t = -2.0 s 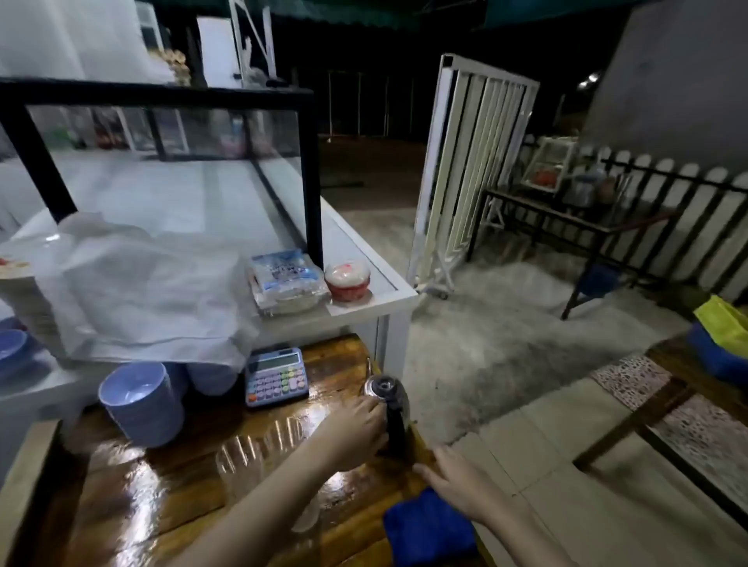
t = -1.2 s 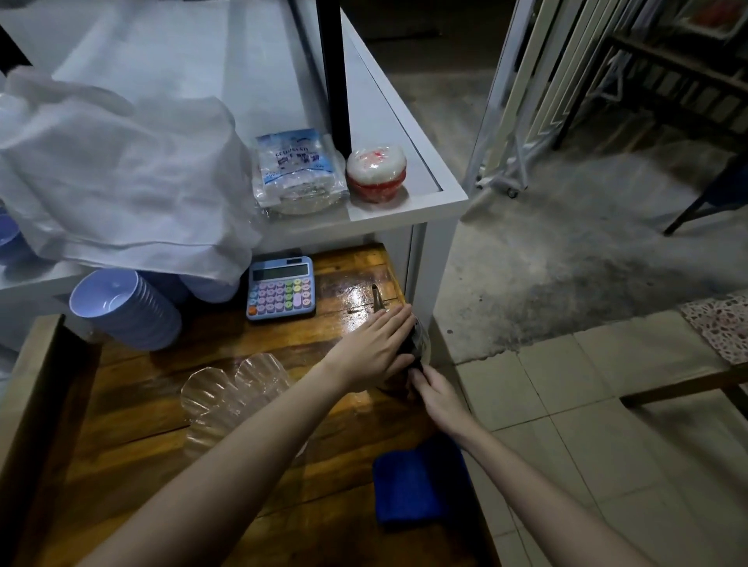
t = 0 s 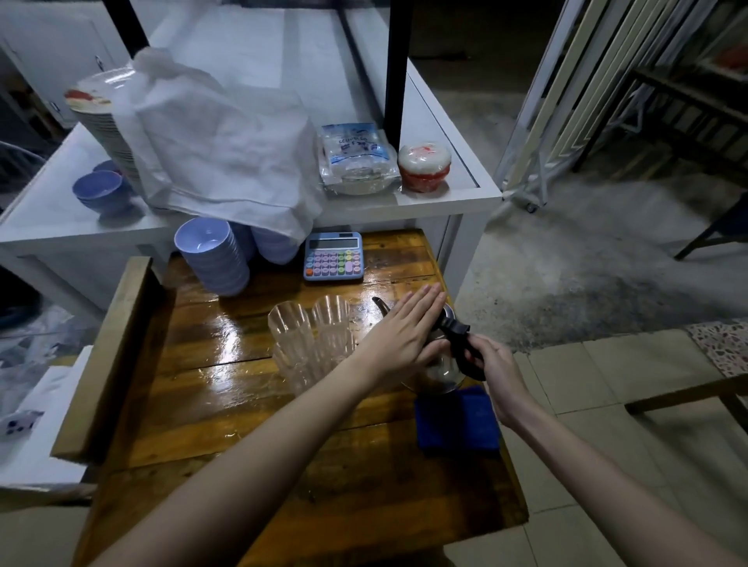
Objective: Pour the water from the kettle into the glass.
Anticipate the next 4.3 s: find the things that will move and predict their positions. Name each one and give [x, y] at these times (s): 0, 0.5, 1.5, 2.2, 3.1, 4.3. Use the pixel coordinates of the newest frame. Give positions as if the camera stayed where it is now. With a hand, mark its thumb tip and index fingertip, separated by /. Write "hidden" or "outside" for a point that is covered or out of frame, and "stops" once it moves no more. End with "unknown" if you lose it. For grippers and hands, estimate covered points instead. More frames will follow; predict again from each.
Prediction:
steel kettle with black handle: [437, 357] [427, 390] [436, 382] [437, 371] stops
left hand: [448, 338]/[441, 290] [421, 379]/[413, 323] [421, 374]/[405, 316] [422, 364]/[403, 309] stops
right hand: [469, 337]/[454, 342] [448, 368]/[438, 383] [447, 350]/[441, 373] [445, 338]/[439, 364] [446, 332]/[444, 361] [446, 332]/[443, 360]

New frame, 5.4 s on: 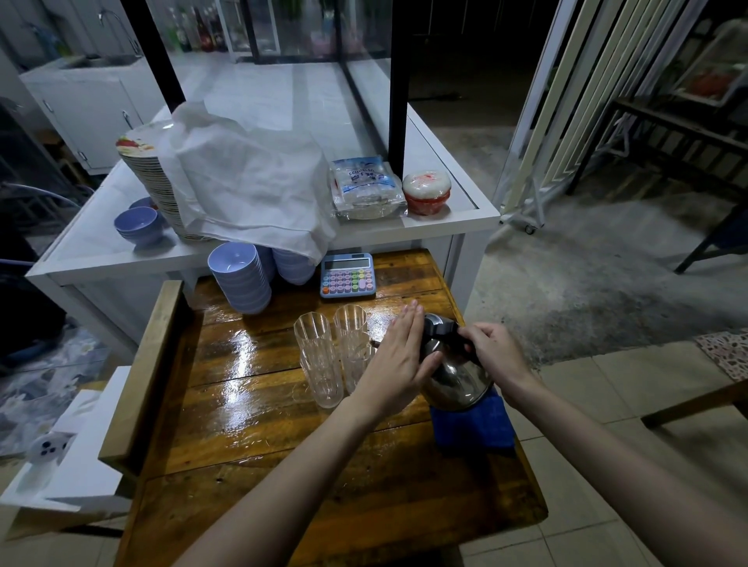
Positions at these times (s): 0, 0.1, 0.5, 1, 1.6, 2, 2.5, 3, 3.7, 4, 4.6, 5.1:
steel kettle with black handle: [451, 368] [452, 368] [454, 369] [450, 362] [418, 357] [418, 357] [421, 355] [420, 357] [419, 354] [419, 352] stops
left hand: [441, 351]/[420, 304] [442, 350]/[420, 303] [441, 351]/[420, 303] [440, 336]/[421, 288] [403, 336]/[379, 291] [401, 339]/[375, 295] [405, 337]/[377, 294] [402, 339]/[375, 295] [401, 336]/[374, 293] [400, 335]/[373, 291] [401, 333]/[373, 290] [410, 323]/[384, 280]
right hand: [458, 326]/[455, 350] [458, 326]/[454, 349] [458, 326]/[454, 349] [464, 316]/[454, 338] [421, 308]/[414, 331] [417, 307]/[419, 335] [420, 305]/[420, 331] [416, 306]/[414, 332] [417, 302]/[412, 324] [415, 300]/[411, 323] [416, 298]/[414, 322] [427, 296]/[422, 320]

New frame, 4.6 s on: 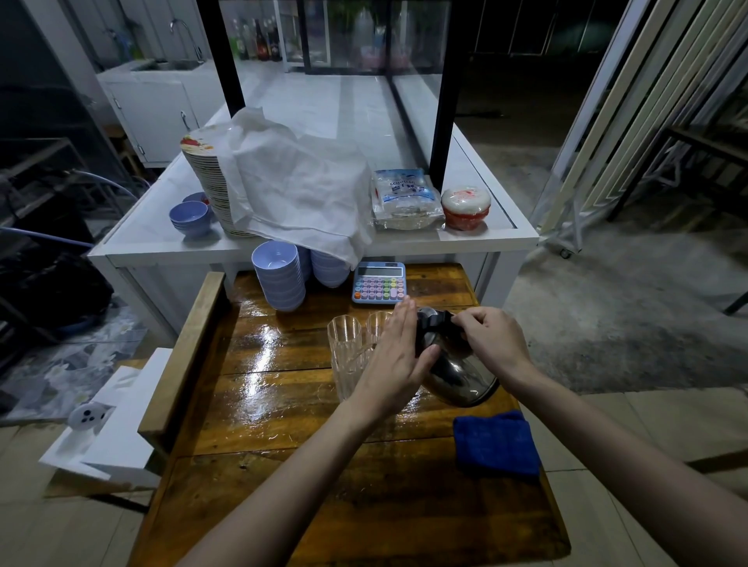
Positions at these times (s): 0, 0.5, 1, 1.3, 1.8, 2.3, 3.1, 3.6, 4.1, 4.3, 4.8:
steel kettle with black handle: [456, 364] [458, 362] [467, 336] [467, 329] [466, 322] [467, 323] [472, 321] stops
left hand: [437, 344]/[412, 299] [447, 336]/[424, 290] [459, 310]/[439, 271] [454, 307]/[433, 271] stops
right hand: [455, 311]/[450, 335] [465, 310]/[458, 333] [480, 293]/[469, 309] [470, 285]/[463, 305] [462, 278]/[459, 300] stops

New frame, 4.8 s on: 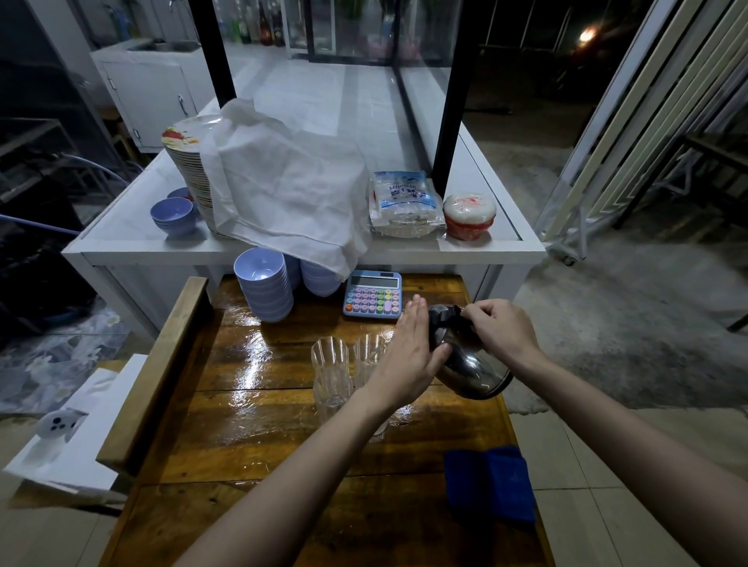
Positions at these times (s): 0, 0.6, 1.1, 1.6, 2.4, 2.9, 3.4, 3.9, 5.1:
steel kettle with black handle: [471, 357] [468, 352] [469, 356] [443, 339] [417, 335] [415, 334] [416, 332] [416, 330] [410, 330]
left hand: [450, 343]/[422, 298] [445, 340]/[419, 294] [451, 335]/[428, 290] [428, 317]/[402, 274] [397, 325]/[363, 285] [392, 324]/[359, 286] [393, 323]/[359, 285] [394, 322]/[358, 285] [389, 324]/[352, 288]
right hand: [463, 306]/[460, 331] [462, 303]/[461, 328] [473, 305]/[467, 330] [448, 285]/[447, 312] [407, 280]/[409, 305] [400, 281]/[406, 307] [398, 280]/[407, 303] stops

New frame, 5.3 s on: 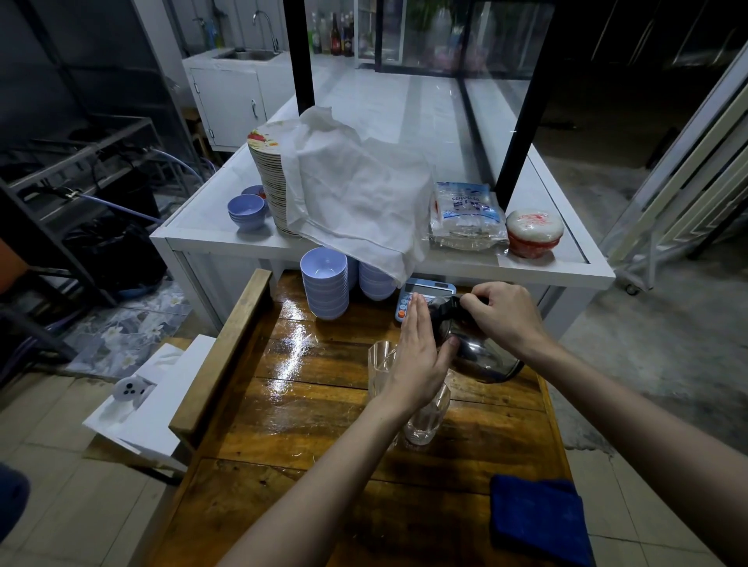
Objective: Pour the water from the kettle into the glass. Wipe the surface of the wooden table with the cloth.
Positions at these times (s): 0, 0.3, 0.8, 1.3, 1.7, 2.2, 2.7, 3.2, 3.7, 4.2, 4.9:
steel kettle with black handle: [480, 344] [480, 343] [479, 341] [478, 341] [496, 349] [518, 375] [508, 377] [512, 379] [503, 373] stops
blue cloth: [539, 517] [539, 517] [539, 517] [539, 517] [539, 517] [539, 517] [539, 517] [539, 517] [539, 517] [534, 539] [469, 545]
left hand: [454, 336]/[419, 295] [454, 335]/[418, 295] [454, 333]/[419, 294] [454, 333]/[419, 291] [480, 321]/[457, 282] [533, 351]/[523, 314] [532, 367]/[522, 331] [533, 371]/[524, 336] [533, 420]/[531, 381] [381, 547]/[379, 507] [256, 512]/[238, 477]
right hand: [462, 292]/[470, 316] [461, 290]/[467, 313] [462, 289]/[466, 311] [461, 288]/[464, 312] [502, 298]/[497, 321] [552, 351]/[543, 355] [546, 364]/[542, 369] [550, 369]/[544, 373] [553, 417]/[553, 416] [500, 535]/[522, 499] [431, 539]/[477, 506]

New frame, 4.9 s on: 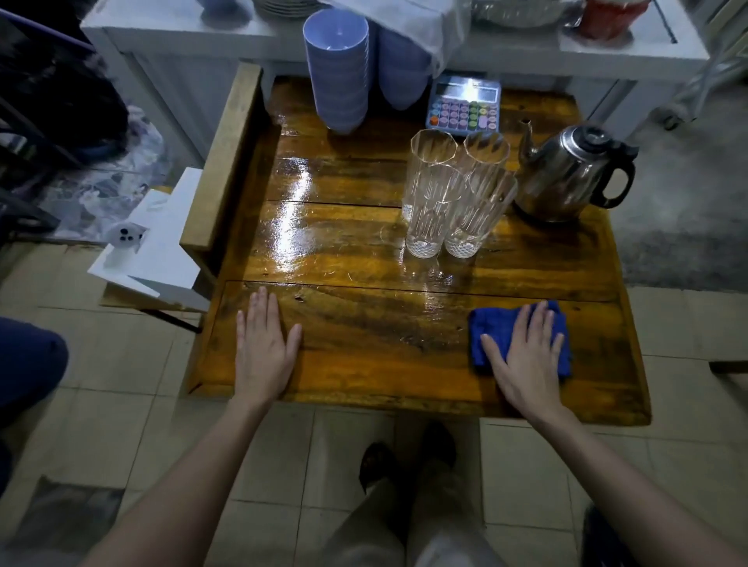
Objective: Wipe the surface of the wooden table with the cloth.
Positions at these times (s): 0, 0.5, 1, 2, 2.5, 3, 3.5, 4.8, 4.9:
blue cloth: [519, 339] [484, 318] [477, 330] [457, 322] [328, 274] [376, 310] [330, 265] [266, 273] [278, 284]
left hand: [297, 323]/[270, 295] [301, 324]/[275, 293] [301, 322]/[274, 292] [301, 322]/[272, 292] [269, 319]/[259, 293] [253, 315]/[234, 293] [243, 316]/[232, 295] [239, 321]/[228, 296] [239, 321]/[228, 297]
right hand: [482, 335]/[527, 307] [439, 320]/[487, 289] [465, 346]/[465, 305] [434, 344]/[447, 302] [291, 302]/[311, 259] [363, 339]/[359, 299] [302, 289]/[307, 253] [258, 300]/[247, 268] [280, 311]/[265, 280]

